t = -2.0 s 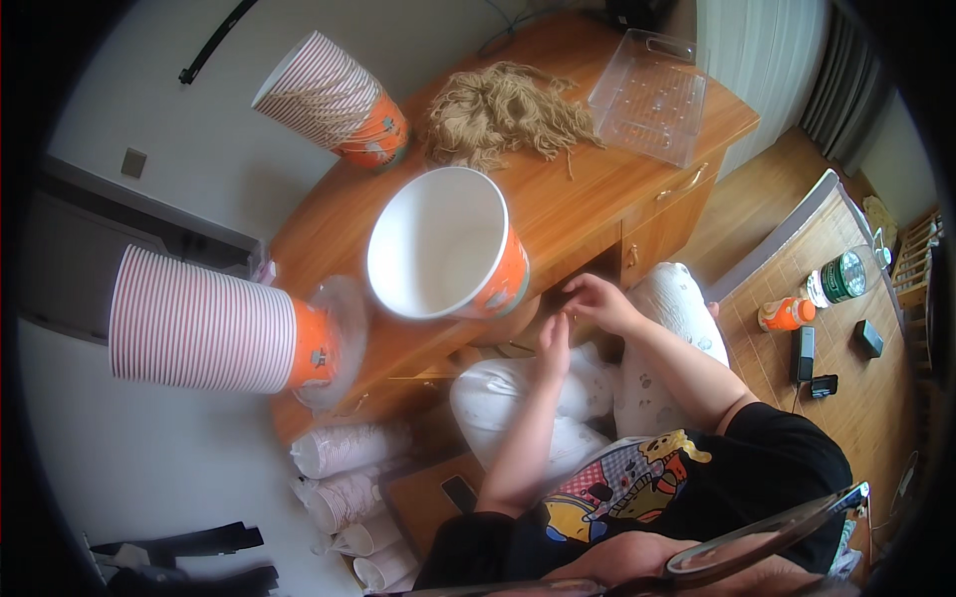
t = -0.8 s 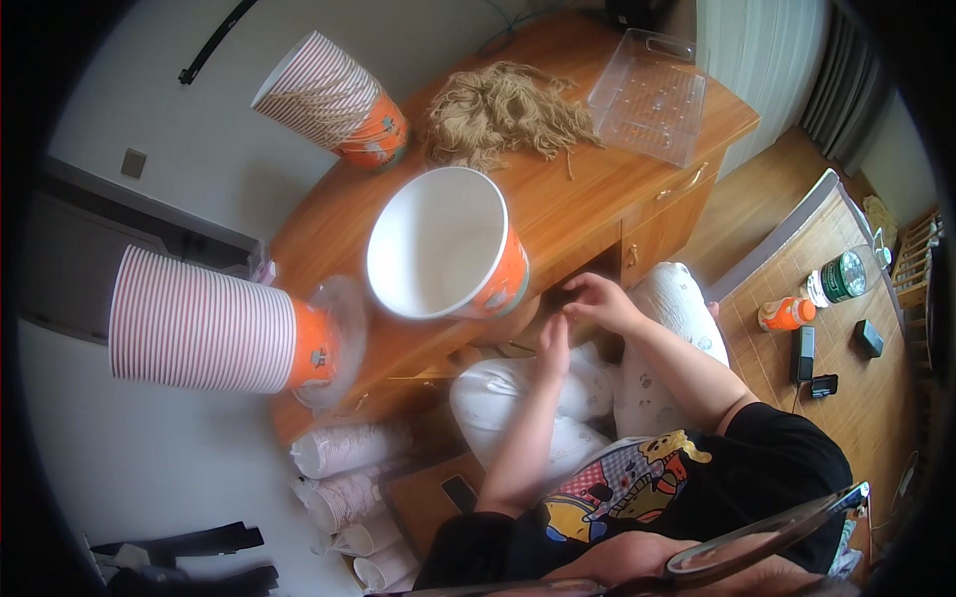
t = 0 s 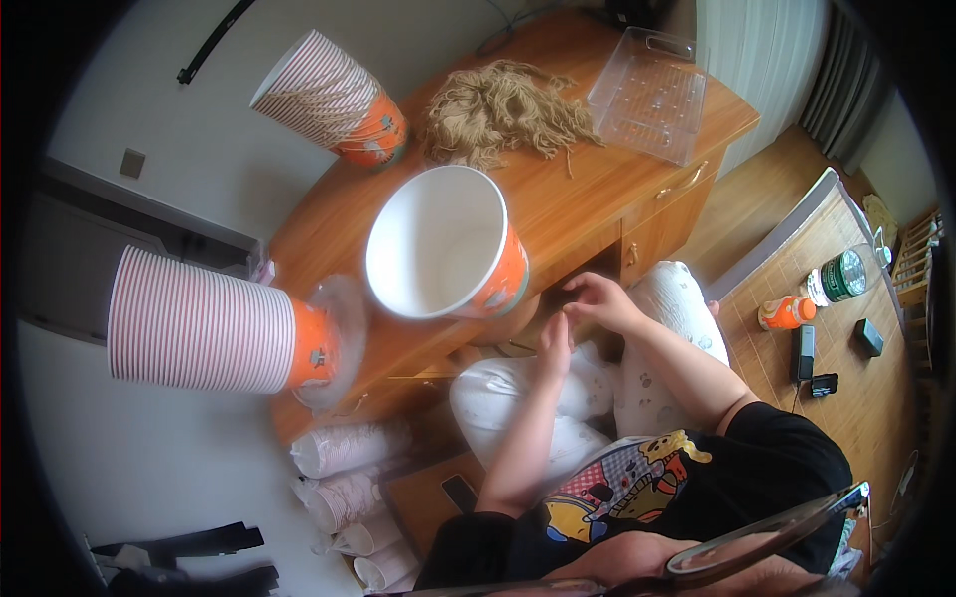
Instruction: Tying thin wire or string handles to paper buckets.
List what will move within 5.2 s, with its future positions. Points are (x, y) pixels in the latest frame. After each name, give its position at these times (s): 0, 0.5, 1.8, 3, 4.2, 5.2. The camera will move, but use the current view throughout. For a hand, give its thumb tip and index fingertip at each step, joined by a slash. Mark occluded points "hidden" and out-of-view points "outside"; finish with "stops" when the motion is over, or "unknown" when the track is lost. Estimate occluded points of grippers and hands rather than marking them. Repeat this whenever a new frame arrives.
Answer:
piece of tan string: (566, 310) (567, 309) (562, 310) (566, 319) (557, 338) (524, 277)
left hand: (559, 313)/(574, 318) (557, 311)/(562, 297) (561, 312)/(571, 322) (548, 318)/(564, 333) (466, 322)/(488, 326) (482, 292)/(506, 296)
right hand: (569, 309)/(567, 291) (568, 310)/(566, 293) (563, 306)/(566, 295) (579, 290)/(578, 288) (573, 301)/(573, 301) (574, 304)/(575, 304)

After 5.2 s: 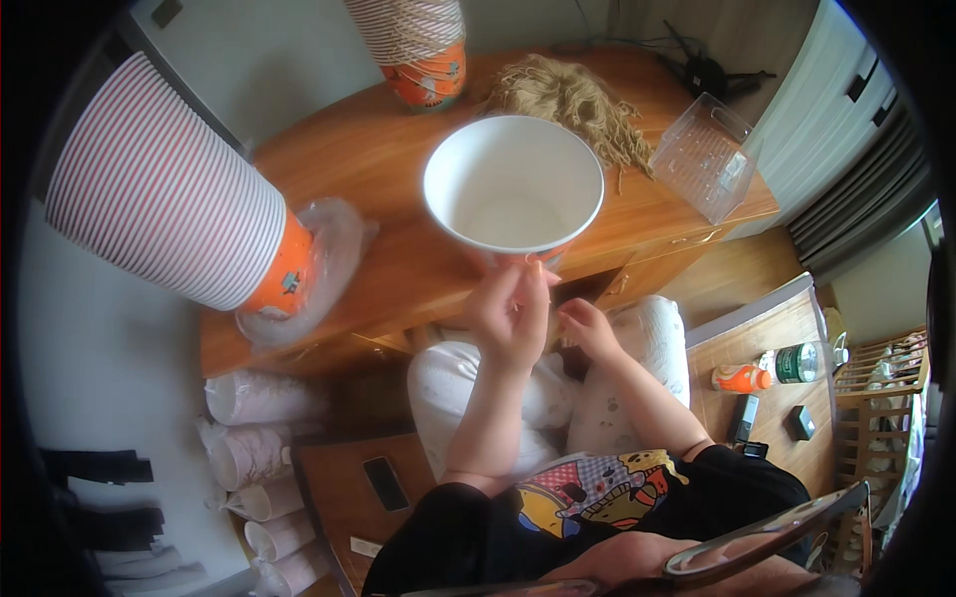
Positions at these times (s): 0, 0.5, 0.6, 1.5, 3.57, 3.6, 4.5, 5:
piece of tan string: (538, 269) (544, 257) (548, 255) (550, 224) (562, 277) (561, 277) (557, 277) (548, 274)
left hand: (529, 264)/(544, 278) (540, 256)/(552, 267) (550, 251)/(556, 264) (555, 242)/(552, 247) (558, 300)/(557, 292) (559, 301)/(557, 293) (551, 321)/(551, 306) (547, 315)/(547, 304)
right hand: (559, 312)/(559, 313) (556, 312)/(555, 312) (560, 311)/(559, 309) (583, 247)/(558, 206) (585, 348)/(596, 339) (587, 345)/(599, 336) (577, 322)/(600, 311) (568, 322)/(585, 308)

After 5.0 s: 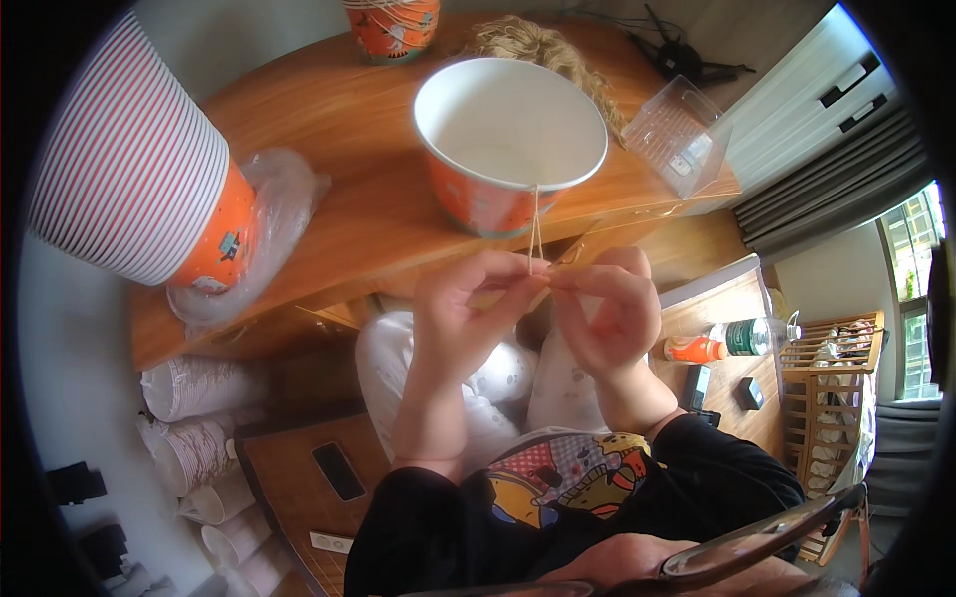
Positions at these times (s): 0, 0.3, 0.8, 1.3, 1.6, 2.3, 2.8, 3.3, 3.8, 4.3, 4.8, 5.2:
piece of tan string: (536, 234) (526, 229) (521, 213) (516, 216) (517, 214) (518, 216) (521, 217) (524, 215) (525, 215) (523, 217) (535, 224) (533, 223)
left hand: (534, 280)/(533, 268) (509, 271)/(503, 257) (493, 261)/(486, 250) (492, 255)/(478, 245) (492, 255)/(479, 245) (492, 259)/(486, 242) (493, 264)/(494, 251) (494, 266)/(491, 258) (500, 259)/(497, 251) (507, 263)/(500, 257) (530, 252)/(523, 220) (550, 256)/(551, 214)
right hand: (555, 288)/(584, 272) (542, 265)/(567, 258) (516, 250)/(538, 235) (520, 261)/(544, 247) (518, 250)/(514, 235) (517, 260)/(516, 238) (517, 263)/(522, 239) (524, 259)/(547, 240) (526, 257)/(554, 228) (526, 261)/(569, 233) (562, 235)/(563, 230) (556, 243)/(577, 233)

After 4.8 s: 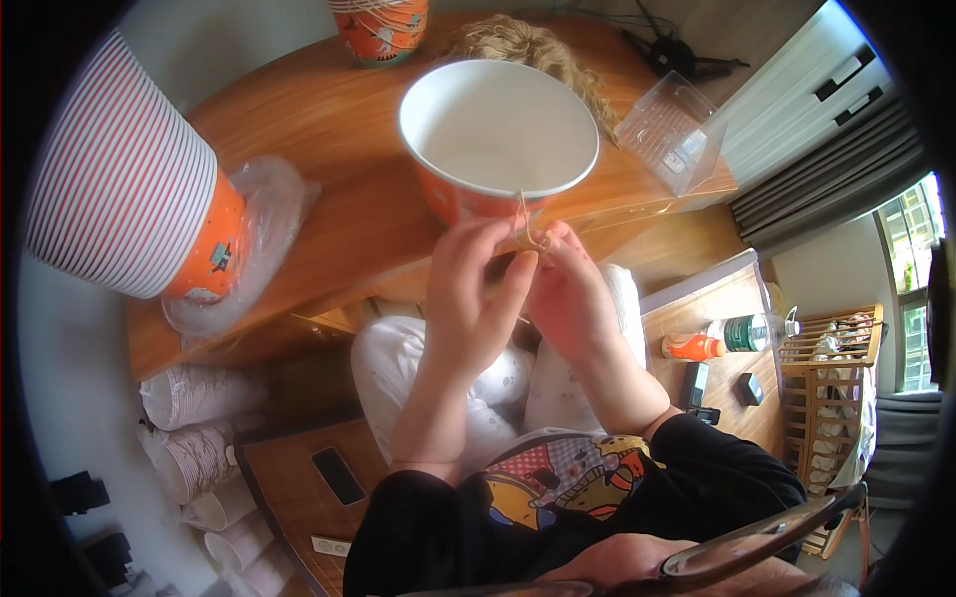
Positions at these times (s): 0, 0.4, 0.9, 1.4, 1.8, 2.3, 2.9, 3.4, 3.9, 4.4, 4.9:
piece of tan string: (527, 227) (525, 226) (529, 224) (525, 218) (519, 220) (512, 225) (516, 222) (516, 217) stops
left hand: (522, 255)/(515, 223) (543, 259)/(543, 216) (512, 240)/(522, 233) (525, 238)/(525, 231) (512, 238)/(516, 227) (506, 243)/(524, 211) (510, 238)/(519, 234) (502, 238)/(520, 243) (505, 248)/(525, 249) (516, 257)/(538, 269) (519, 266)/(543, 273)
right hand: (555, 237)/(556, 232) (549, 245)/(571, 235) (548, 240)/(562, 232) (546, 234)/(556, 228) (541, 232)/(551, 229) (531, 235)/(538, 234) (537, 246)/(548, 237) (527, 235)/(539, 206) (527, 226)/(537, 197) stops

